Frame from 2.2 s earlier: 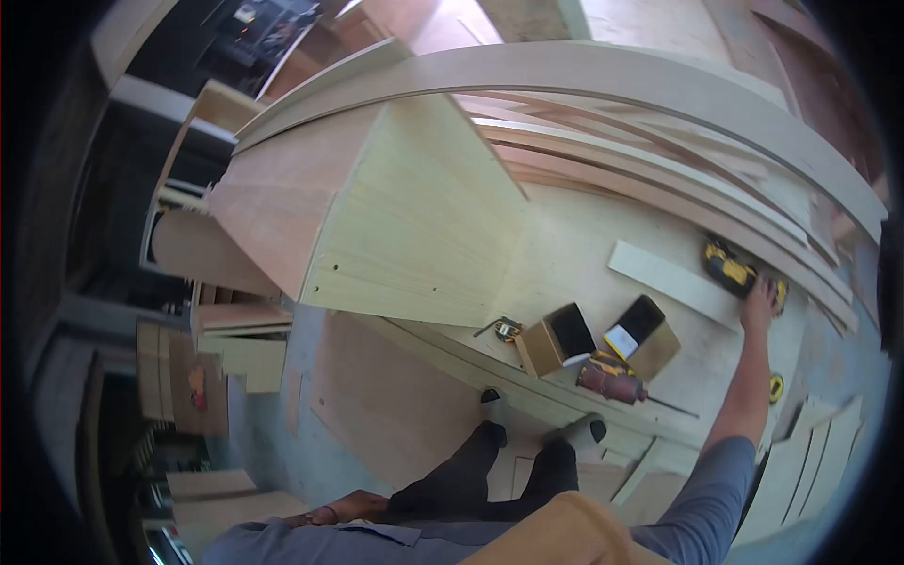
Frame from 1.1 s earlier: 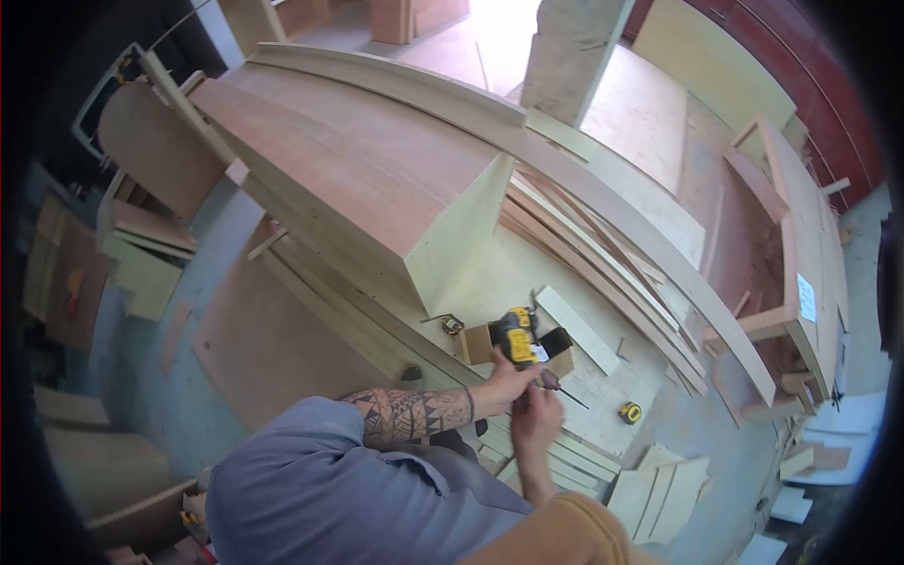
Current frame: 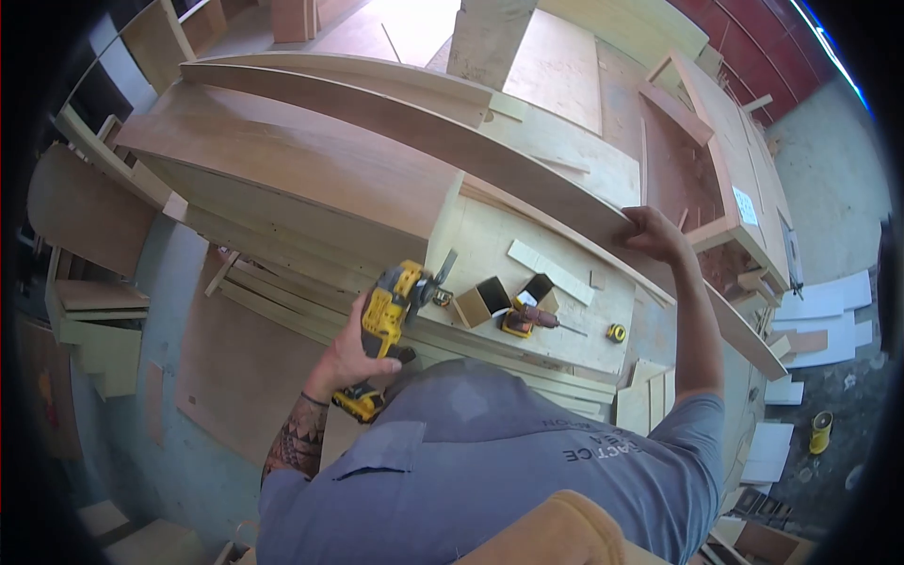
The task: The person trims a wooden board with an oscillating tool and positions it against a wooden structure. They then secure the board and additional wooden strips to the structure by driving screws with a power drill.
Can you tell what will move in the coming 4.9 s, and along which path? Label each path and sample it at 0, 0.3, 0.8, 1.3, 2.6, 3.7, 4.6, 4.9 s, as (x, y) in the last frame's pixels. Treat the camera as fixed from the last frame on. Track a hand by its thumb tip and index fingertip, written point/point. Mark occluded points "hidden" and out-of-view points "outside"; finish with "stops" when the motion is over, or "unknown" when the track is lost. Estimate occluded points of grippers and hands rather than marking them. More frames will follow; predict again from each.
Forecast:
yellow and black oscillating tool: (386, 319) (416, 295) (424, 292) (426, 290) (429, 287) (430, 281) stops
long plywood board: (487, 158) (474, 191) (478, 201) (477, 201) (474, 200) (469, 198) (460, 196) (462, 195)
left hand: (400, 366)/(373, 288) (427, 338)/(403, 256) (433, 335)/(410, 258) (430, 330)/(415, 253) (434, 329)/(419, 250) (434, 325)/(422, 245) (438, 325)/(426, 241) (440, 325)/(430, 238)
right hand: (620, 241)/(612, 219) (600, 283)/(603, 260) (589, 289)/(595, 266) (590, 291)/(595, 270) (590, 294)/(593, 274) (587, 294)/(594, 275) (589, 297)/(593, 279) (589, 300)/(594, 283)

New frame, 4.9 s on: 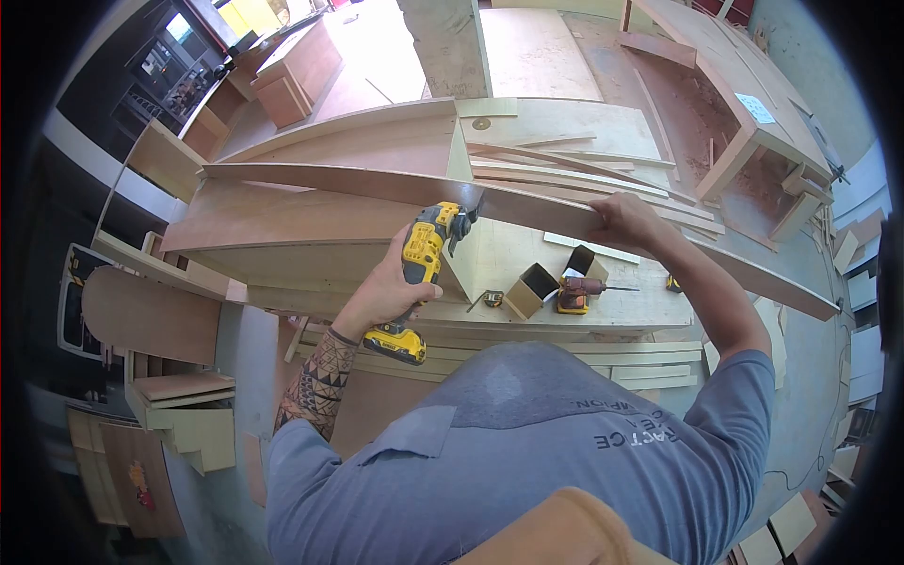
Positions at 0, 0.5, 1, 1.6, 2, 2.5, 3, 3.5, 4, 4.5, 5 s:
yellow and black oscillating tool: (422, 254) (420, 255) (419, 253) (420, 252) (420, 252) (420, 251) (425, 256) (443, 295) (449, 361) (457, 360) (407, 421)
long plywood board: (452, 191) (449, 192) (447, 193) (439, 192) (435, 190) (344, 178) stops
plywood offcut strip: hidden hidden hidden hidden hidden (653, 244) (648, 251) (683, 260) (855, 399) (760, 175) hidden
left hand: (438, 292)/(414, 226) (433, 289)/(414, 224) (434, 283)/(418, 225) (436, 281)/(419, 225) (434, 283)/(417, 227) (436, 279)/(417, 221) (439, 285)/(419, 229) (452, 330)/(430, 271) (461, 382)/(442, 349) (475, 381)/(445, 356) (427, 428)/(384, 420)
right hand: (594, 237)/(593, 220) (595, 238)/(598, 221) (594, 241)/(598, 224) (592, 237)/(595, 219) (592, 232)/(596, 216) (588, 240)/(596, 226) (585, 249)/(592, 234) (663, 259)/(673, 251) (862, 389)/(856, 396) (792, 255)/(786, 257) (498, 192)/(509, 175)

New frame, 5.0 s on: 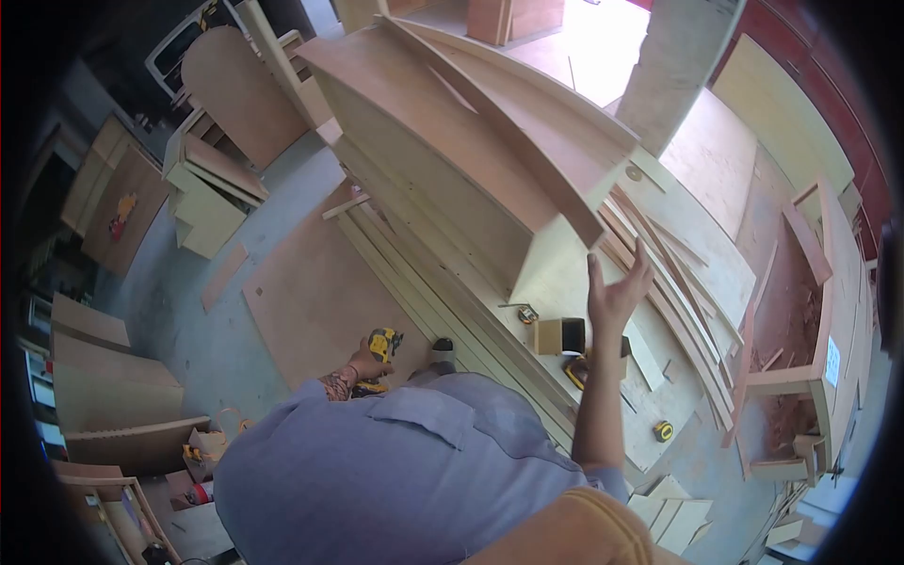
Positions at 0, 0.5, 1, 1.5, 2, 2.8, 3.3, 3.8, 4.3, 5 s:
yellow and black oscillating tool: (380, 350) (335, 363) (321, 392) (292, 400) (249, 301) (234, 225) (247, 107) (267, 77) stops
long plywood board: (501, 124) (448, 85) (437, 116) (400, 106) (349, 78) (318, 63) (300, 38) stops
left hand: (391, 370)/(363, 334) (350, 368)/(323, 361) (336, 399)/(305, 393) (302, 399)/(286, 405) (256, 300)/(244, 307) (242, 220)/(232, 226) (246, 114)/(247, 107) (262, 85)/(270, 71) stops
right hand: (619, 255)/(638, 250) (572, 146)/(608, 126) (457, 177)/(488, 134) (474, 180)/(501, 133) (356, 97)/(376, 67) (322, 78)/(336, 55) (315, 45)/(326, 36) (311, 47)/(318, 36) (305, 47)/(309, 37) (305, 46)/(309, 37)

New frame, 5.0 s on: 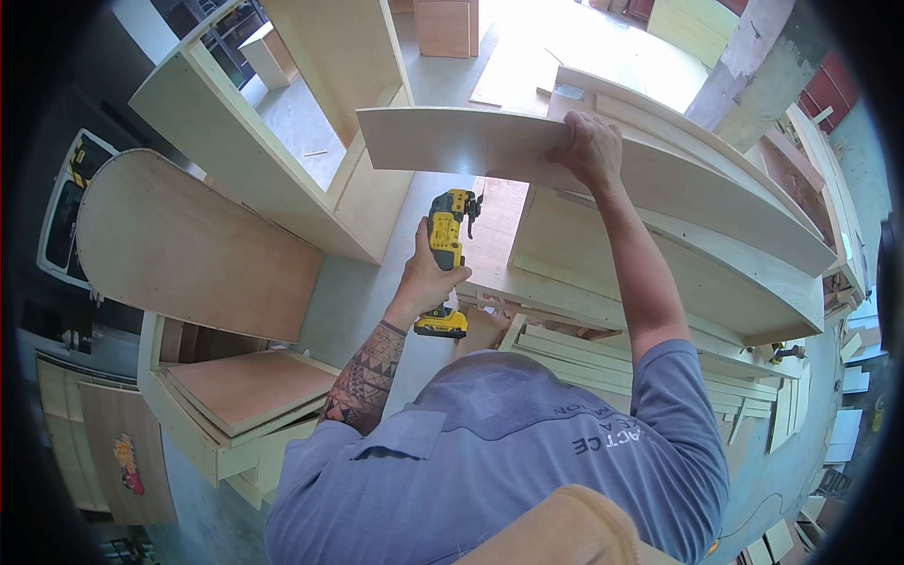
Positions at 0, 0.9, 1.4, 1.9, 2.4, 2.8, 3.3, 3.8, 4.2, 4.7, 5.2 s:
yellow and black oscillating tool: (445, 243) (442, 236) (442, 235) (442, 231) (444, 229) (443, 227) (443, 227) (444, 224) (442, 220) (441, 216) (441, 211)
left hand: (468, 271)/(423, 222) (463, 266)/(422, 218) (463, 265)/(426, 215) (465, 263)/(427, 211) (465, 260)/(428, 205) (465, 258)/(432, 205) (466, 259)/(432, 208) (467, 257)/(431, 205) (466, 254)/(432, 200) (466, 249)/(430, 193) (468, 247)/(431, 190)

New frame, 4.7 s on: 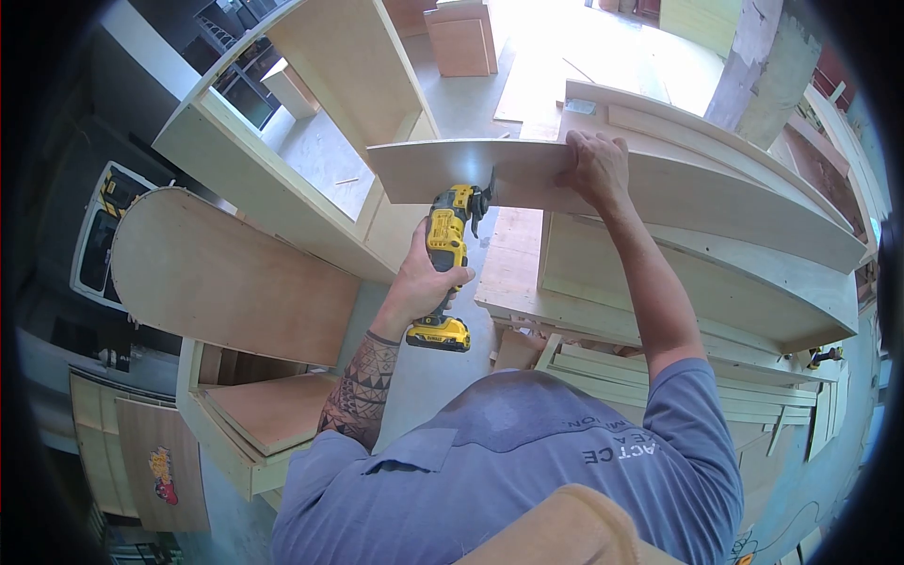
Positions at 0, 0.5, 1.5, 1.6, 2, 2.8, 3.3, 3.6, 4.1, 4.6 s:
long plywood board: (636, 186) (637, 189) (637, 192) (635, 192) (635, 192) (639, 205) (643, 216) (637, 197) stops
left hand: (470, 274)/(435, 221) (470, 272)/(435, 218) (472, 273)/(431, 216) (473, 272)/(432, 216) (472, 269)/(432, 213) (464, 266)/(429, 208) (467, 255)/(433, 206) (467, 273)/(424, 216) stops
right hand: (559, 180)/(572, 154) (560, 184)/(573, 156) (561, 185)/(572, 157) (560, 184)/(572, 156) (560, 186)/(571, 157) (562, 194)/(575, 167) (566, 202)/(579, 179) (565, 186)/(575, 162) stops

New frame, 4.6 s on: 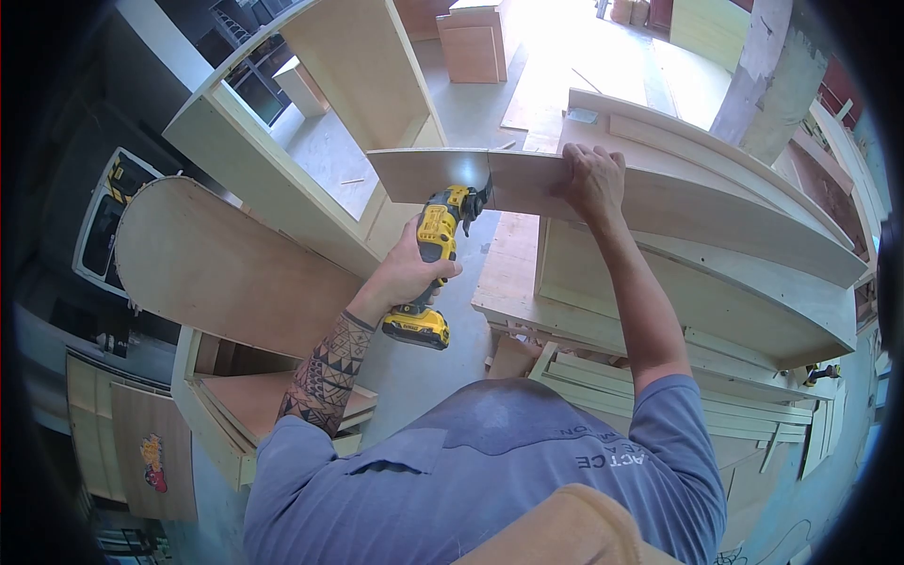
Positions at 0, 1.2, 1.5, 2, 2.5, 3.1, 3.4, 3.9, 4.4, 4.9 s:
yellow and black oscillating tool: (436, 242) (435, 246) (435, 245) (438, 245) (438, 246) (438, 255) (438, 256) (446, 266) (428, 257) (432, 257)
left hand: (458, 269)/(428, 219) (453, 276)/(426, 228) (453, 273)/(425, 226) (459, 268)/(434, 228) (457, 275)/(433, 233) (456, 282)/(430, 240) (457, 281)/(430, 239) (463, 292)/(436, 251) (445, 288)/(417, 236) (449, 286)/(423, 235)

